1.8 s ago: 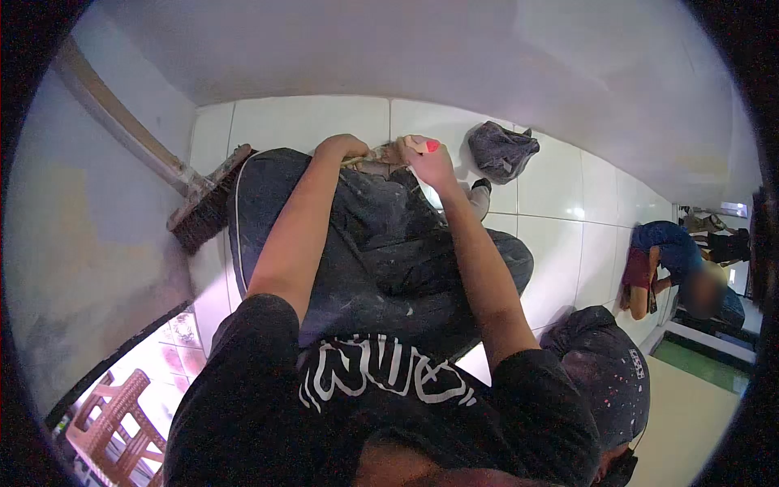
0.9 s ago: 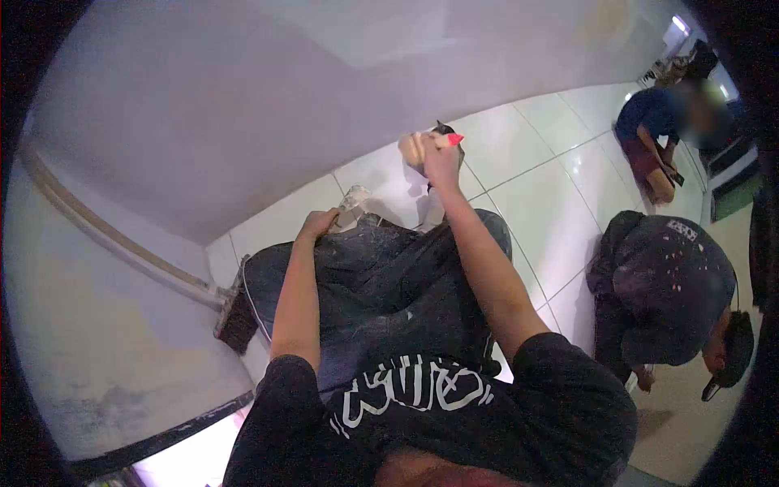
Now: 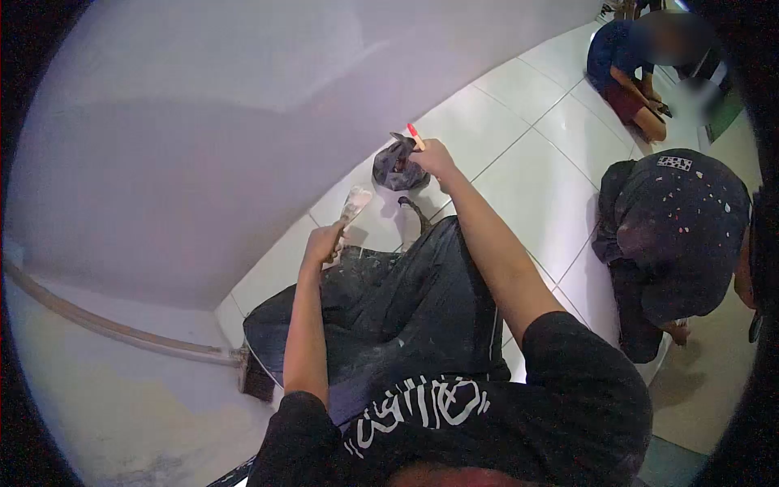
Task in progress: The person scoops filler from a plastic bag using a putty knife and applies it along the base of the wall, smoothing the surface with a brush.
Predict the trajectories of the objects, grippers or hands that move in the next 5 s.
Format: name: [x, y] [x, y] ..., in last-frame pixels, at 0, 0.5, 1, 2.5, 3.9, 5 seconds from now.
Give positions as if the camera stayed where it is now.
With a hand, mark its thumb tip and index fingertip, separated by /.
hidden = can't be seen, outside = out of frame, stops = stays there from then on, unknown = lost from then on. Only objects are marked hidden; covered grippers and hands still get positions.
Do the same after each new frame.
metal putty knife: [347, 217] [391, 166] [401, 160] [384, 168] [303, 248] [320, 136]
paintbrush with red-tipped handle: [420, 144] [438, 145] [442, 148] [440, 148] [334, 197] [368, 149]
black plastic bag: [399, 166] [404, 165] [404, 164] [402, 165] [410, 153] [410, 153]
left hand: [344, 220]/[345, 238] [391, 169]/[383, 187] [395, 157]/[382, 153] [379, 168]/[369, 168] [302, 258]/[304, 265] [334, 140]/[338, 142]
right hand: [412, 159]/[417, 157] [424, 157]/[431, 158] [427, 157]/[434, 158] [428, 157]/[433, 157] [319, 192]/[328, 194] [347, 158]/[358, 140]

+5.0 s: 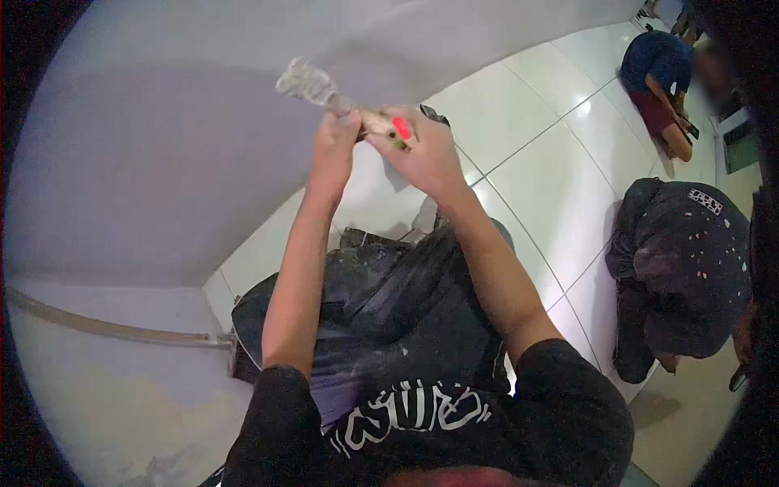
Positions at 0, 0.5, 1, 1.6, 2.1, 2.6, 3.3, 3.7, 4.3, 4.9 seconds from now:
metal putty knife: [337, 105] [465, 112] [431, 132] [433, 136] [427, 133] [437, 129] [437, 106] [292, 195] [275, 232] [275, 234]
paintbrush with red-tipped handle: [400, 130] [494, 120] [447, 121] [452, 129] [454, 134] [476, 136] [490, 137] [338, 212] [369, 194] [353, 236]
black plastic bag: [433, 119] [421, 146] [412, 142] [423, 145] [422, 145] [425, 142] stops
left hand: [354, 111]/[358, 113] [414, 136]/[399, 123] [405, 126]/[404, 128] [407, 141]/[415, 124] [409, 140]/[416, 129] [414, 139]/[422, 129] [385, 151]/[374, 134] [301, 199]/[334, 195] [277, 244]/[291, 245] [275, 245]/[280, 249]
right hand: [372, 139]/[388, 116] [478, 120]/[486, 130] [441, 133]/[449, 136] [429, 130]/[438, 143] [427, 133]/[438, 142] [447, 125]/[456, 137] [463, 107]/[465, 112] [316, 214]/[319, 192] [352, 179]/[375, 192] [346, 248]/[349, 231]

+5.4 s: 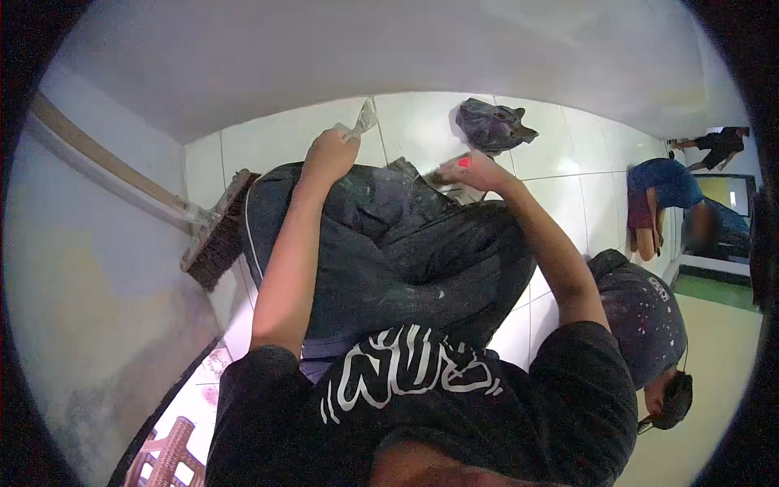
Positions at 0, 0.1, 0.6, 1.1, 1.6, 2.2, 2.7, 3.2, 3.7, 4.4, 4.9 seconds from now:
metal putty knife: [358, 127] [359, 127] [360, 128] [360, 131] [349, 125] [330, 110] [330, 110] [337, 109] [330, 96] [350, 115] [360, 127]
paintbrush with red-tipped handle: [453, 169] [455, 175] [428, 122] [412, 125] [401, 127] [365, 128] [399, 110] [432, 108] [368, 99] [446, 98] [423, 137]
left hand: [355, 137]/[348, 141] [355, 137]/[349, 142] [357, 140]/[347, 145] [357, 141]/[347, 147] [348, 133]/[340, 142] [329, 119]/[323, 131] [328, 120]/[324, 128] [334, 116]/[328, 126] [326, 110]/[322, 124] [346, 123]/[339, 131] [356, 133]/[347, 141]
right hand: [446, 175]/[447, 168] [451, 186]/[447, 183] [420, 129]/[431, 130] [407, 135]/[413, 135] [395, 135]/[400, 135] [352, 130]/[353, 114] [387, 110]/[390, 100] [425, 104]/[430, 99] [360, 100]/[366, 96] [437, 99]/[441, 96] [419, 140]/[412, 125]

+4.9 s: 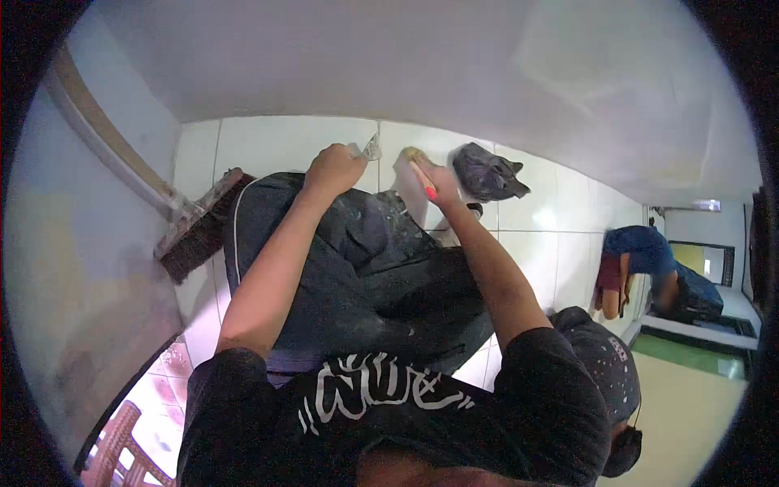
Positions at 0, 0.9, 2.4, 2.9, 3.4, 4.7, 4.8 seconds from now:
metal putty knife: [366, 153] [376, 166] [381, 163] stops
left hand: [361, 160]/[350, 164] [378, 159]/[361, 165] [373, 152]/[368, 158] stops
right hand: [417, 176]/[413, 159] [413, 167]/[420, 150] [424, 159]/[427, 147] [417, 167]/[424, 148] [415, 166]/[421, 148] [418, 170]/[422, 151] [410, 173]/[413, 152]

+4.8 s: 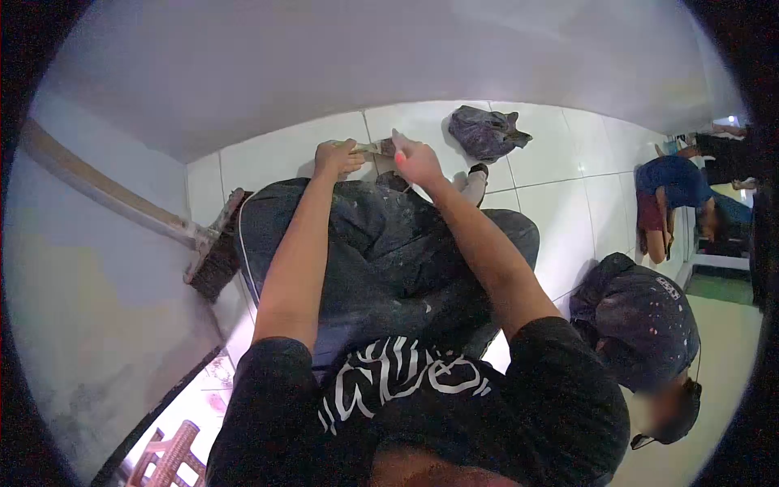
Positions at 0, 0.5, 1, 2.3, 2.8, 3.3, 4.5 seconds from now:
metal putty knife: [370, 149] [371, 148] [372, 147] [367, 147] [368, 147] [368, 147] [493, 122]
paintbrush with red-tipped handle: [397, 153] [399, 148] [404, 146] [400, 145] [405, 143] [414, 135] [584, 165]
left hand: [355, 142]/[353, 150] [353, 140]/[349, 147] [351, 141]/[348, 147] [351, 141]/[348, 148] [351, 142]/[347, 148] [350, 141]/[347, 148] [471, 110]/[469, 114]
right hand: [399, 150]/[397, 130] [397, 147]/[403, 138] [399, 146]/[402, 141] [398, 143]/[401, 141] [400, 142]/[402, 135] [407, 131]/[409, 130] [592, 159]/[587, 153]

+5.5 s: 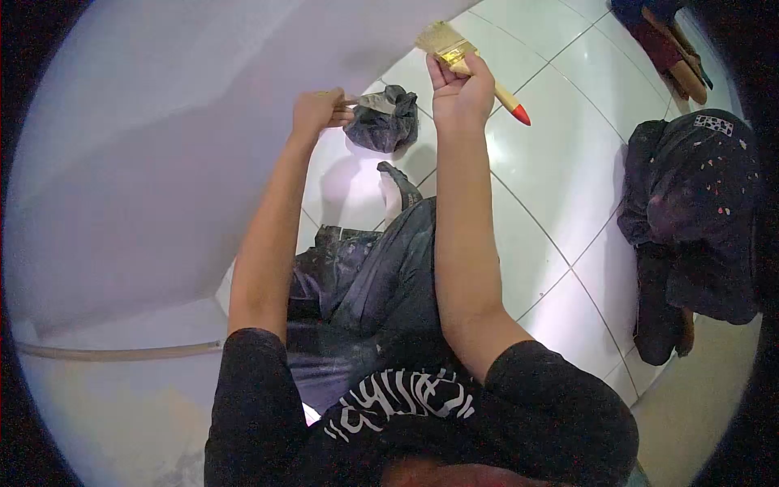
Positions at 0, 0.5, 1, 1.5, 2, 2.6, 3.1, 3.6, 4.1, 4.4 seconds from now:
metal putty knife: [362, 101] [367, 88] [367, 96] [319, 166] [284, 233] [279, 235] [282, 227] [284, 225] [276, 233] [262, 237]
paintbrush with red-tipped handle: [469, 67] [472, 70] [480, 73] [480, 77] [415, 98] [401, 98] [405, 87] [417, 146] [426, 121] [409, 129]
black plastic bag: [383, 123] [383, 123] [383, 123] [383, 123] [374, 125] [368, 125] [354, 126] stops
left hand: [342, 92]/[346, 101] [371, 89]/[357, 91] [372, 102]/[356, 99] [300, 173]/[307, 173] [264, 244]/[274, 244] [263, 243]/[273, 238] [266, 234]/[276, 232] [269, 229]/[278, 228] [269, 234]/[274, 235] [258, 237]/[263, 240]
right hand: [471, 53]/[465, 50] [477, 56]/[470, 51] [484, 58]/[475, 52] [472, 65]/[473, 60] [409, 109]/[418, 107] [383, 113]/[392, 110] [390, 102]/[398, 104] [416, 149]/[398, 136] [418, 123]/[428, 112] [405, 141]/[418, 121]

